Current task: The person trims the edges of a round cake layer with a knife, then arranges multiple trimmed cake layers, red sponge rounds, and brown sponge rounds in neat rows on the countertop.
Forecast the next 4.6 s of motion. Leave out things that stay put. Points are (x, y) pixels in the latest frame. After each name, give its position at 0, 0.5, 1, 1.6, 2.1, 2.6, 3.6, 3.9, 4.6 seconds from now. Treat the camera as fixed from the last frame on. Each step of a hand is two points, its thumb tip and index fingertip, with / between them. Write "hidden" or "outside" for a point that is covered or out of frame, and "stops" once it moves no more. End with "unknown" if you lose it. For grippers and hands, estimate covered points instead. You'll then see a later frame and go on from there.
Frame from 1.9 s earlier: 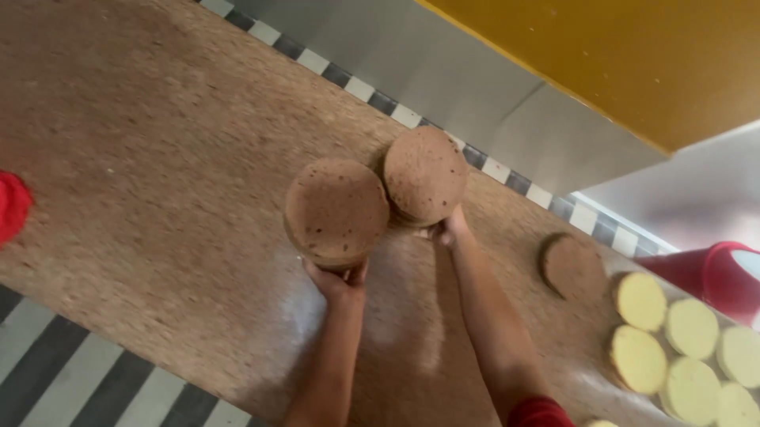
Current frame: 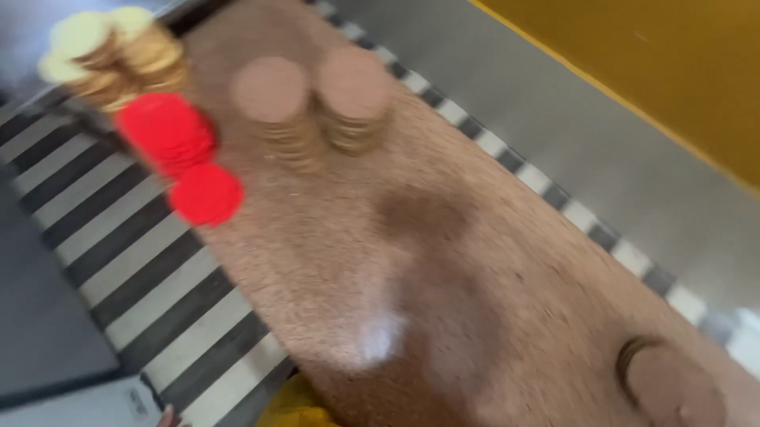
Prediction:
short stack of brown sponge rounds: (671, 385) (400, 236) stops
stack of yellow cake layers: (148, 50) (148, 50) (148, 50) (148, 50) (109, 71) (92, 17) outside outside outside
small stack of yellow cake layers: (85, 38) (85, 38) (113, 87) (139, 71) (126, 74) (97, 17) outside outside outside
right hand: (630, 354)/(623, 362) (405, 237)/(409, 235) (74, 130)/(93, 121) (137, 64)/(151, 75) (115, 50)/(106, 61) (127, 16)/(117, 24) outside outside outside

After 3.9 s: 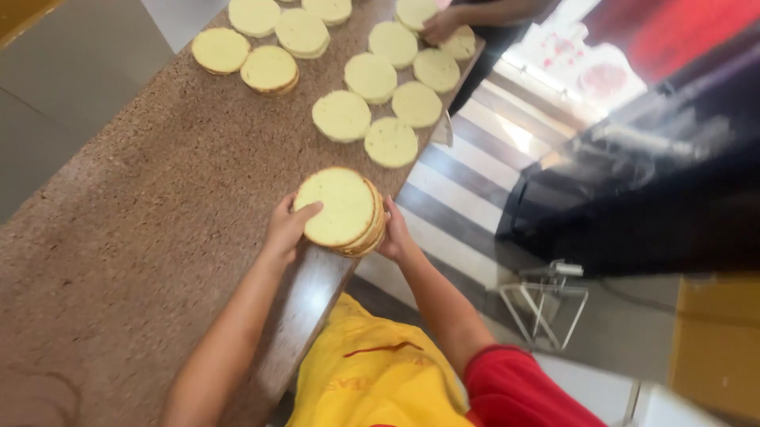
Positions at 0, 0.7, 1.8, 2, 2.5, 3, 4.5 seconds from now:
stack of yellow cake layers: (341, 211) (370, 172) (371, 163) (373, 153) (367, 161) (367, 167) (358, 168)
small stack of yellow cake layers: (334, 206) (369, 176) (335, 223) stops
yellow cake layer: hidden hidden hidden hidden (295, 263) (309, 286) (307, 275)
left hand: (319, 206)/(307, 193) (353, 174)/(333, 168) (348, 208)/(339, 208) (338, 187)/(352, 185) (300, 267)/(274, 270) (314, 290)/(293, 307) (271, 328)/(245, 344)
right hand: (388, 199)/(357, 204) (389, 147)/(394, 167) (377, 147)/(368, 129) (385, 134)/(373, 134) (376, 151)/(374, 129) (370, 160)/(373, 146) (372, 157)/(361, 160)

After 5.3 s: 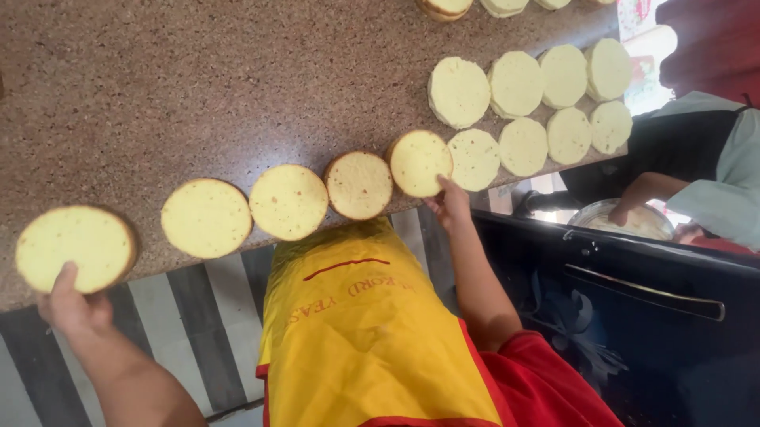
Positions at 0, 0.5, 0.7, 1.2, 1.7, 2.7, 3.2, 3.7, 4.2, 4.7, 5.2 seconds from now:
stack of yellow cake layers: (420, 164) (418, 161) (418, 161) (418, 161) (418, 161) (410, 76) (405, 88) stops
small stack of yellow cake layers: (359, 185) (358, 184) (355, 172) (355, 172) (355, 172) (364, 165) (342, 101) stops
yellow cake layer: (289, 202) (289, 202) (289, 202) (285, 188) (290, 183) (290, 183) (290, 183) (286, 183) (263, 112) stops
yellow cake layer: (207, 218) (207, 218) (207, 218) (207, 218) (207, 218) (207, 218) (207, 218) (207, 218) (207, 218) (186, 161) (178, 119)
yellow cake layer: (76, 249) (78, 244) (78, 244) (78, 244) (112, 229) (121, 218) (121, 218) (121, 218) (121, 218) (121, 218) (117, 226)
left hand: (72, 266)/(45, 252) (250, 253)/(254, 247) (277, 234)/(278, 226) (217, 252)/(215, 239) (100, 245)/(72, 242) (355, 155)/(355, 139) (330, 108)/(307, 91) (280, 172)/(287, 154) (251, 136)/(222, 100) (185, 156)/(179, 135) (151, 177)/(123, 138)
right hand: (441, 176)/(436, 177) (383, 197)/(374, 202) (375, 199)/(369, 204) (317, 206)/(306, 216) (412, 210)/(402, 214) (412, 74)/(402, 53) (407, 75)/(403, 49) (451, 144)/(451, 134) (417, 219)/(417, 212) (410, 199)/(410, 191) (275, 209)/(276, 200)

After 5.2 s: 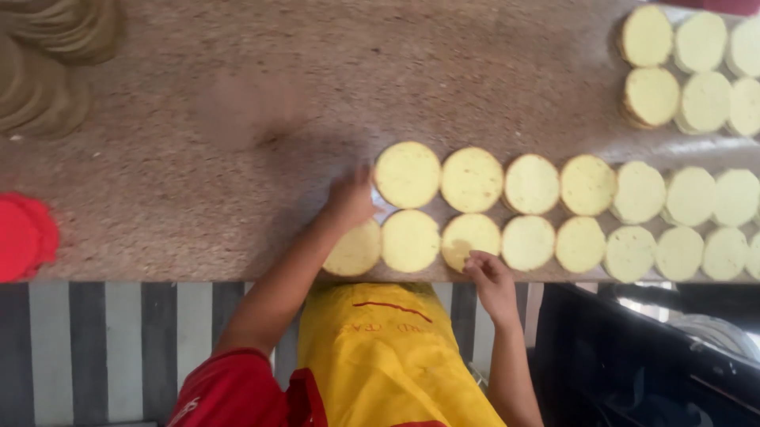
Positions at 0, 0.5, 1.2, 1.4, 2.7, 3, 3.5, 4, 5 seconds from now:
short stack of brown sponge rounds: (247, 109) (247, 109) (266, 107) (249, 109) (136, 112) (136, 112) (136, 112) hidden hidden
yellow cake layer: (351, 246) (324, 181) (359, 174) stops
stack of yellow cake layers: hidden hidden hidden hidden outside outside (294, 297) (501, 187) (650, 14)
left hand: (380, 211)/(369, 176) (325, 181)/(321, 163) (246, 118)/(218, 118) (233, 119)/(213, 117) outside outside (266, 314)/(268, 276) (503, 175)/(491, 158) outside
right hand: (472, 262)/(471, 254) (454, 265)/(456, 255) (297, 88)/(296, 89) (276, 91)/(278, 100) outside outside (362, 289)/(347, 269) (546, 205)/(521, 187) (665, 32)/(649, 40)

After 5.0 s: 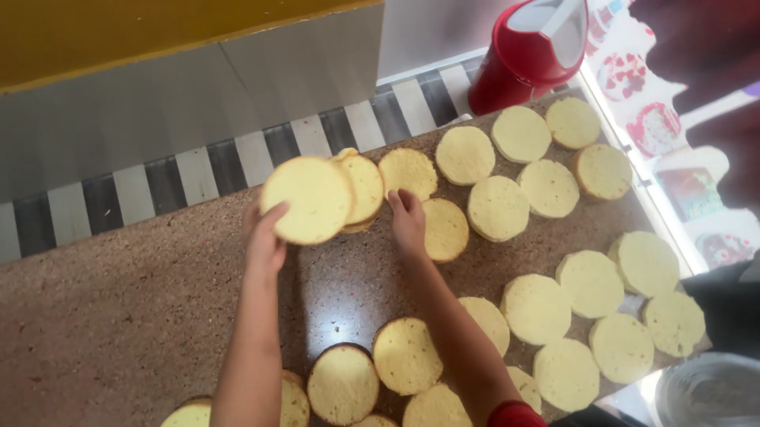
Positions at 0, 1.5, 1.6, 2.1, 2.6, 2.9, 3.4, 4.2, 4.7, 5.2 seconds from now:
stack of yellow cake layers: (354, 192) (339, 195) (323, 211) (351, 194) (349, 204) (378, 260) (376, 258) (382, 256) stops
yellow cake layer: (306, 199) (266, 221) (266, 221) (266, 221) (266, 221) (277, 217) (286, 281) (316, 278) stops
yellow cake layer: hidden (213, 242) (213, 241) (213, 241) (213, 241) (213, 241) (213, 241) (216, 240) (215, 245) (249, 307)
left hand: (289, 205)/(274, 189) (204, 244)/(157, 244) (215, 252)/(168, 245) (119, 285)/(94, 293) (223, 275)/(216, 273) (277, 233)/(271, 236) (295, 297)/(268, 303) (219, 260)/(202, 263) (215, 263)/(198, 264) (219, 309)/(209, 315)
right hand: (392, 190)/(396, 189) (345, 195)/(362, 192) (328, 215)/(341, 212) (361, 200)/(377, 198) (359, 214)/(370, 211) (391, 267)/(401, 266) (398, 276)/(405, 271) (405, 343)/(409, 330) (400, 351)/(405, 336) (393, 349)/(398, 333)

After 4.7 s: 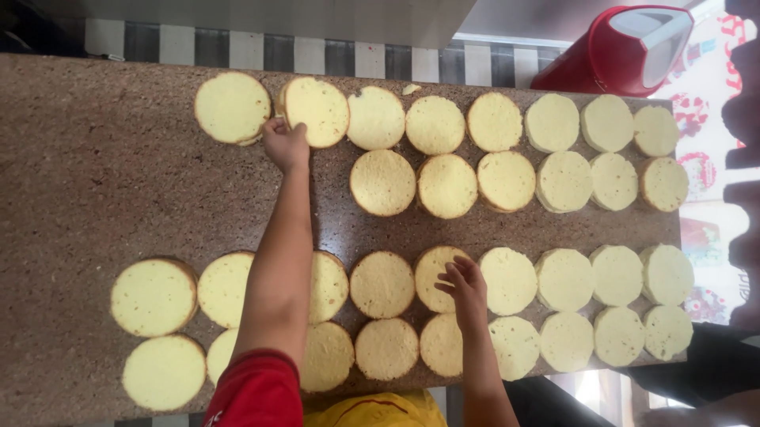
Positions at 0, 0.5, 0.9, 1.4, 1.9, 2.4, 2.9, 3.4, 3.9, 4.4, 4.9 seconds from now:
yellow cake layer: (315, 111) (320, 184) (315, 186) (315, 186) (315, 186) (315, 186) (315, 186) (315, 186) (315, 186) (315, 186) hidden
yellow cake layer: (233, 108) (233, 108) (237, 104) (247, 180) stops
short stack of red sponge rounds: hidden hidden hidden hidden outside outside outside (4, 398) (14, 288) (74, 286) (74, 286)
left hand: (303, 131)/(285, 126) (286, 178)/(273, 181) (239, 120)/(216, 119) (251, 189)/(226, 179) (36, 362)/(30, 352) outside outside (45, 388)/(17, 350) (35, 278)/(19, 257) outside outside
right hand: (452, 266)/(454, 258) (444, 263)/(447, 254) (428, 311)/(434, 303) (374, 345)/(382, 335) (294, 285)/(300, 275) outside (65, 413)/(79, 403) (132, 405)/(143, 397) (148, 399)/(156, 388) outside outside

